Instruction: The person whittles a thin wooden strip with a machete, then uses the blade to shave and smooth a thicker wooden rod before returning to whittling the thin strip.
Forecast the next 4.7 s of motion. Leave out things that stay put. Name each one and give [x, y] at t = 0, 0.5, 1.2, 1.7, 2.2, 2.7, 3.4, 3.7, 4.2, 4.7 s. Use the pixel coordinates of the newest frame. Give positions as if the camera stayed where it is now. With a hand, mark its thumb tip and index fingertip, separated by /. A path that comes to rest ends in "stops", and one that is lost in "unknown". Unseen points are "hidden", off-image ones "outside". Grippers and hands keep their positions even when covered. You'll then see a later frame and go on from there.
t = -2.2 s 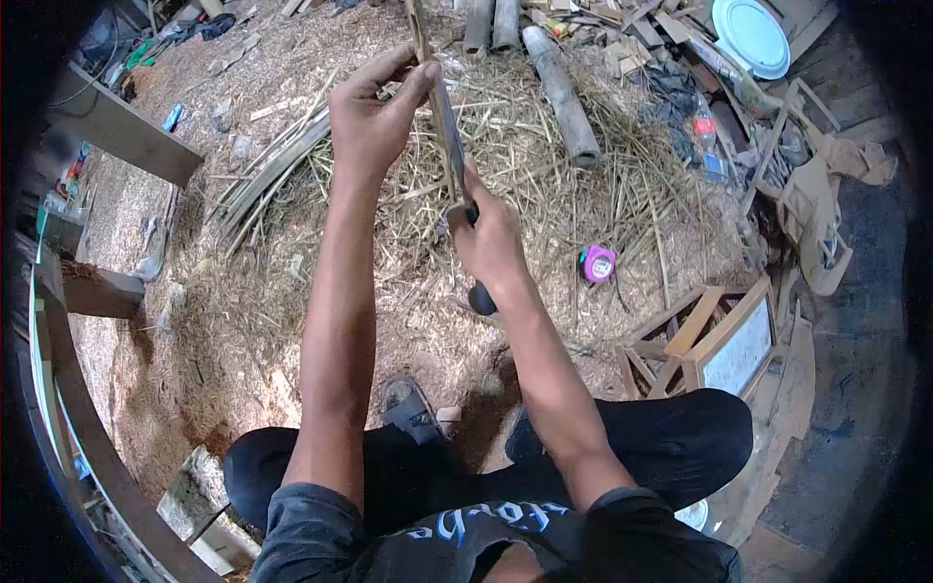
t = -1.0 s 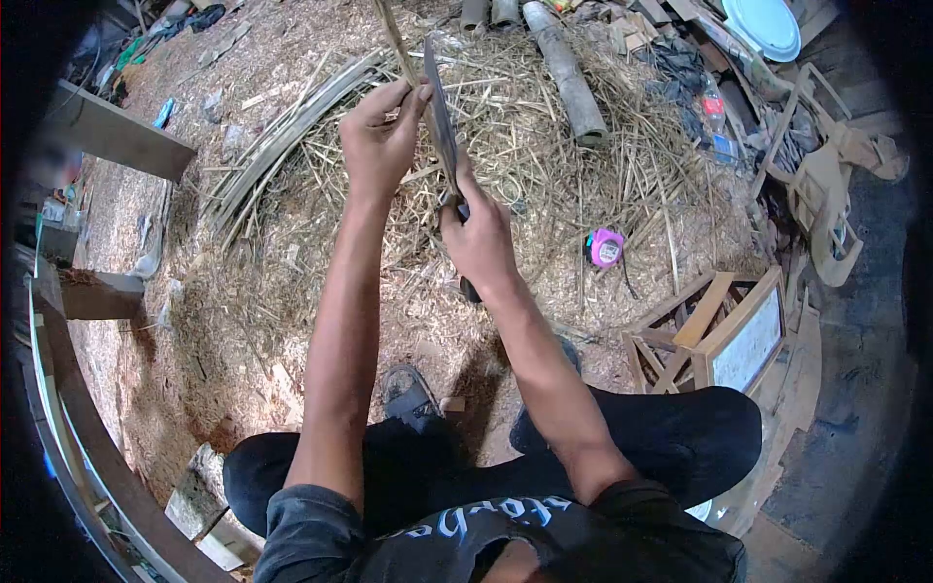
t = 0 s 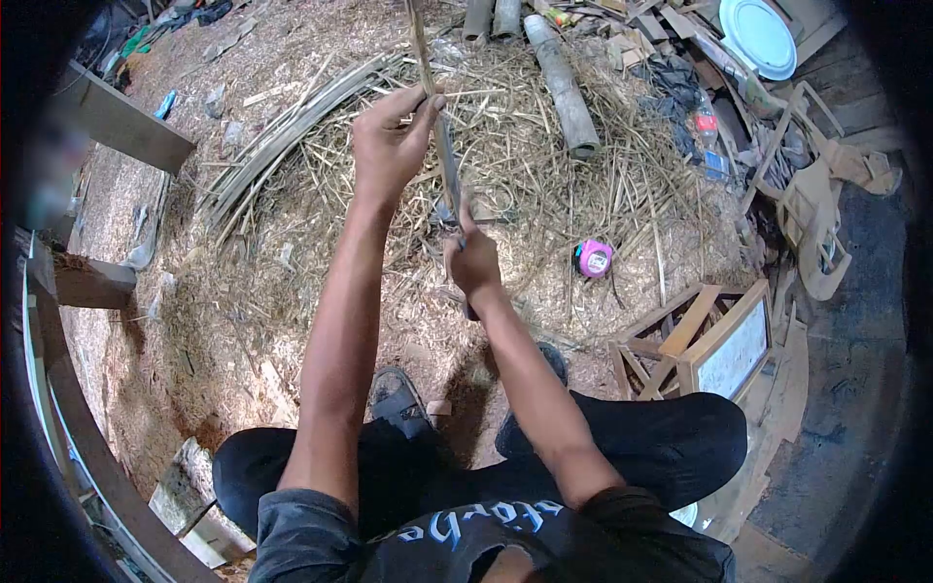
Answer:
machete with black handle: [455, 201] [456, 209] [449, 193] [458, 208] [452, 195] [460, 218] outside outside outside [400, 155]
thin bamboo strip: [430, 87] [421, 86] [412, 91] [421, 93] [415, 99] [414, 101] [480, 1] [532, 27] [533, 24] [496, 40]
left hand: [438, 102]/[438, 88] [429, 102]/[431, 89] [420, 105]/[426, 87] [426, 105]/[429, 91] [420, 107]/[428, 89] [421, 117]/[431, 103] [475, 9]/[499, 8] [503, 68]/[537, 53] [496, 107]/[522, 78] [427, 96]/[478, 83]
right hand: [455, 239]/[469, 195] [449, 255]/[468, 217] [443, 237]/[463, 193] [457, 248]/[473, 208] [449, 251]/[467, 203] [460, 262]/[472, 225] outside outside outside/[625, 24] [503, 150]/[517, 140]

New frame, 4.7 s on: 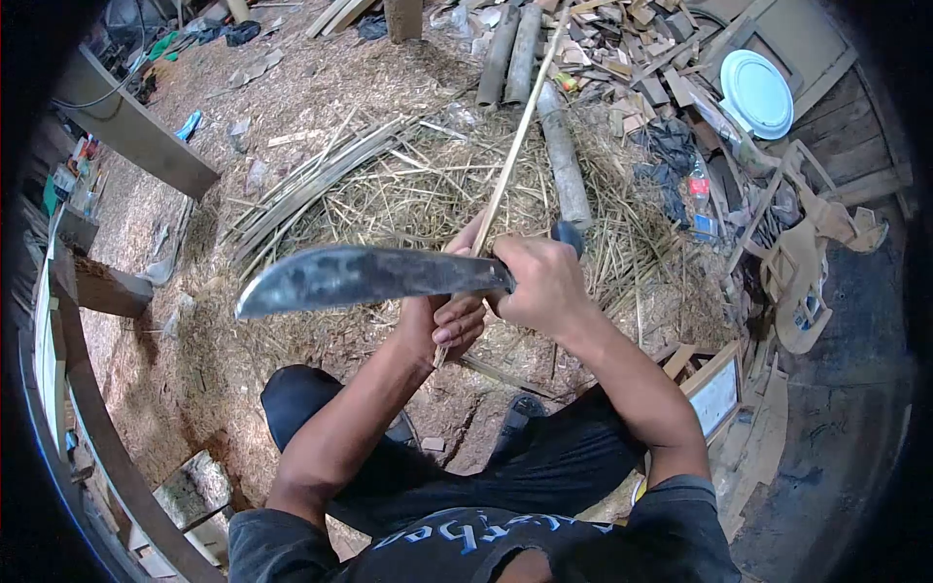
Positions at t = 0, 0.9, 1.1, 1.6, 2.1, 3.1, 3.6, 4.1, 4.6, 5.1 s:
machete with black handle: [423, 273] [428, 274] [439, 245] [471, 198] [526, 201] [430, 233] [511, 153] [414, 262] [449, 213] [462, 192]
thin bamboo strip: [500, 187] [485, 195] [478, 193] [479, 205] [501, 219] [476, 224] [473, 232] [451, 232] [456, 234] [472, 228]
left hand: [445, 239]/[484, 217] [435, 251]/[468, 224] [435, 259]/[465, 245] [438, 260]/[462, 229] [461, 273]/[481, 237] [450, 275]/[469, 239] [445, 281]/[466, 242] [421, 263]/[450, 236] [428, 271]/[452, 243] [447, 266]/[472, 236]
right hand: [498, 273]/[508, 268] [500, 265]/[508, 263] [503, 255]/[515, 253] [528, 220]/[539, 219] [520, 216]/[535, 227] [488, 256]/[498, 252] [538, 198]/[545, 205] [486, 279]/[491, 270] [503, 245]/[513, 244] [511, 231]/[521, 236]

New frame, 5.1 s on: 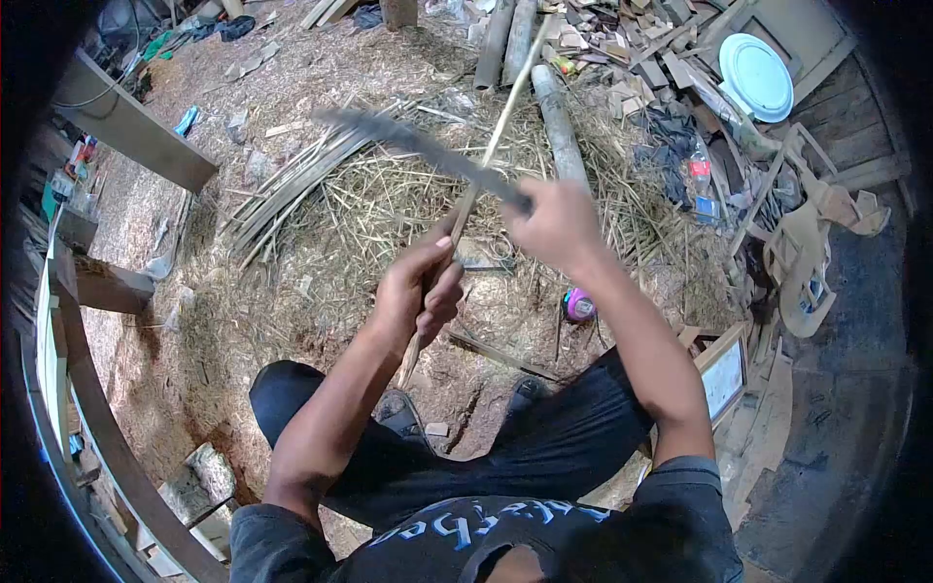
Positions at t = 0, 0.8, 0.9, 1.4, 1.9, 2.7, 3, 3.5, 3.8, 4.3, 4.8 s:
machete with black handle: [459, 165] [458, 177] [484, 146] [416, 240] [505, 128] [557, 120] [438, 192] [412, 245] [420, 222] [429, 213] [422, 240]
thin bamboo strip: [469, 198] [458, 212] [463, 212] [454, 204] [467, 215] [493, 240] [458, 205] [443, 205] [441, 198] [452, 198] [451, 207]
left hand: [445, 237]/[470, 208] [444, 253]/[458, 219] [447, 254]/[459, 219] [433, 237]/[452, 211] [441, 252]/[463, 218] [472, 264]/[489, 231] [438, 238]/[458, 203] [422, 239]/[440, 208] [417, 242]/[436, 220] [428, 244]/[446, 214] [420, 242]/[440, 209]
right hand: [510, 202]/[520, 208] [503, 203]/[516, 210] [523, 185]/[530, 193] [473, 249]/[482, 240] [532, 176]/[538, 178] [527, 150]/[522, 166] [479, 223]/[489, 224] [478, 243]/[485, 242] [487, 223]/[491, 222] [502, 212]/[504, 215] [484, 249]/[488, 244]

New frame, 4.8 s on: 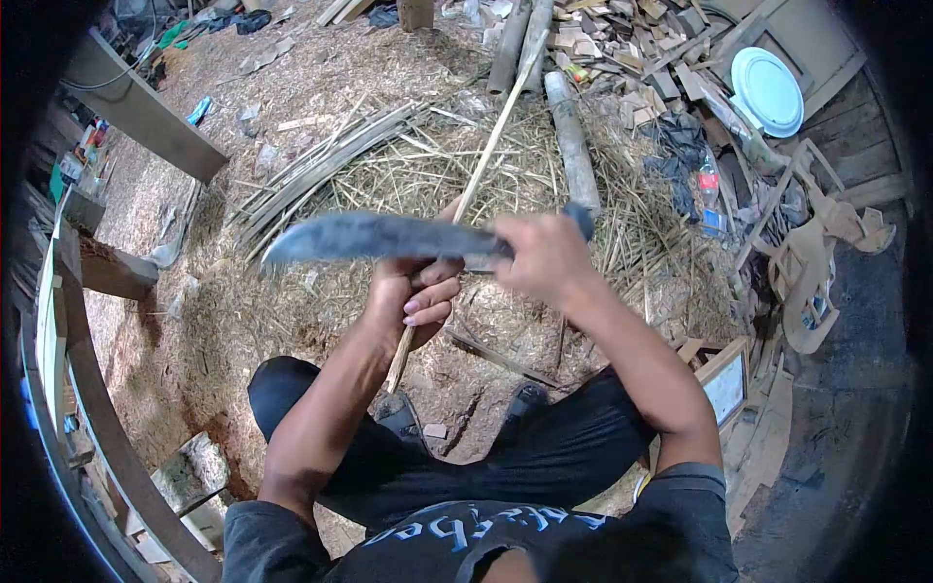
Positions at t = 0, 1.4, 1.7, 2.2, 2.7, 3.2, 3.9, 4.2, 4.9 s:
machete with black handle: [432, 239] [452, 189] [491, 155] [455, 189] [492, 153] [447, 201] [448, 201] [459, 192] [572, 116]
thin bamboo strip: [462, 207] [450, 218] [461, 216] [453, 212] [469, 226] [463, 223] [452, 223] [454, 218] [510, 228]
left hand: [430, 240]/[450, 208] [438, 246]/[450, 219] [447, 249]/[457, 215] [442, 242]/[450, 216] [451, 255]/[457, 224] [451, 251]/[459, 228] [443, 248]/[453, 217] [443, 244]/[454, 214] [485, 274]/[494, 243]
right hand: [493, 250]/[497, 246] [509, 211]/[513, 215] [527, 199]/[532, 200] [510, 226]/[513, 227] [531, 192]/[534, 195] [506, 222]/[506, 222] [502, 239]/[507, 243] [511, 217]/[518, 221] [548, 148]/[558, 166]

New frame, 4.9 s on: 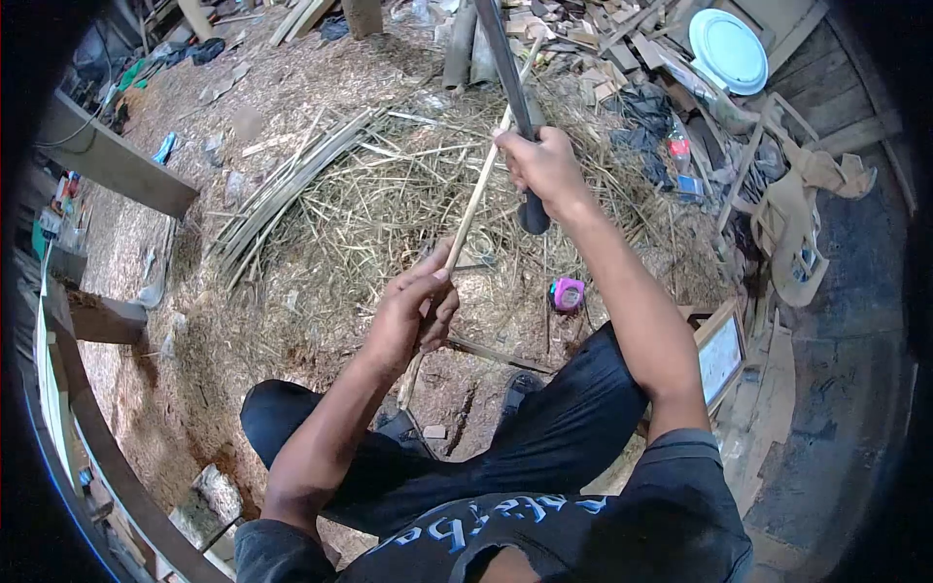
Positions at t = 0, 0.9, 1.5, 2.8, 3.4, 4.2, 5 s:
machete with black handle: [516, 99] [428, 159] [389, 243] [388, 253] [394, 215] [416, 187] [433, 171]
thin bamboo strip: [466, 222] [416, 234] [408, 241] [408, 242] [408, 246] [407, 253] [417, 255]
left hand: [445, 271]/[454, 239] [405, 251]/[418, 216] [393, 255]/[407, 231] [397, 250]/[410, 239] [398, 252]/[411, 215] [394, 255]/[412, 217] [404, 266]/[422, 227]
right hand: [495, 135]/[508, 152] [480, 178]/[488, 177] [447, 234]/[460, 232] [454, 239]/[457, 235] [457, 230]/[466, 232] [467, 220]/[475, 220] [481, 202]/[486, 203]

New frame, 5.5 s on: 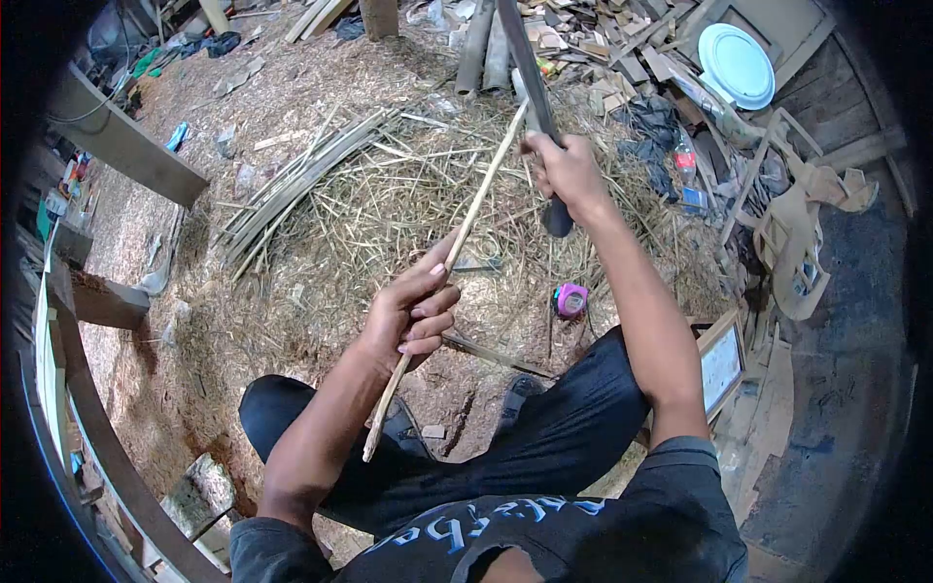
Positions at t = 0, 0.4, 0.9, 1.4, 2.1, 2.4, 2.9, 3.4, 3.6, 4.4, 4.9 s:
machete with black handle: [538, 99] [542, 112] [515, 140] [458, 239] [455, 212] [451, 223] [454, 231] [453, 249] [448, 238] [457, 274] [442, 232]
thin bamboo strip: [452, 257] [453, 261] [322, 142] [422, 144] [453, 179] [444, 187] [447, 187] [428, 189] [434, 191] [420, 189] [430, 193]
left hand: [439, 268]/[459, 234] [440, 267]/[465, 231] [322, 147]/[337, 117] [439, 153]/[438, 133] [452, 178]/[460, 166] [442, 185]/[451, 173] [446, 183]/[454, 168] [426, 186]/[434, 173] [431, 183]/[439, 170] [414, 178]/[422, 169] [425, 178]/[426, 168]
right hand: [529, 139]/[527, 161] [518, 137]/[507, 149] [491, 130]/[490, 138] [451, 221]/[438, 225] [461, 228]/[433, 268] [458, 238]/[439, 280] [460, 246]/[443, 284] [456, 260]/[440, 285] [451, 259]/[435, 291] [456, 281]/[442, 310] [447, 247]/[431, 289]

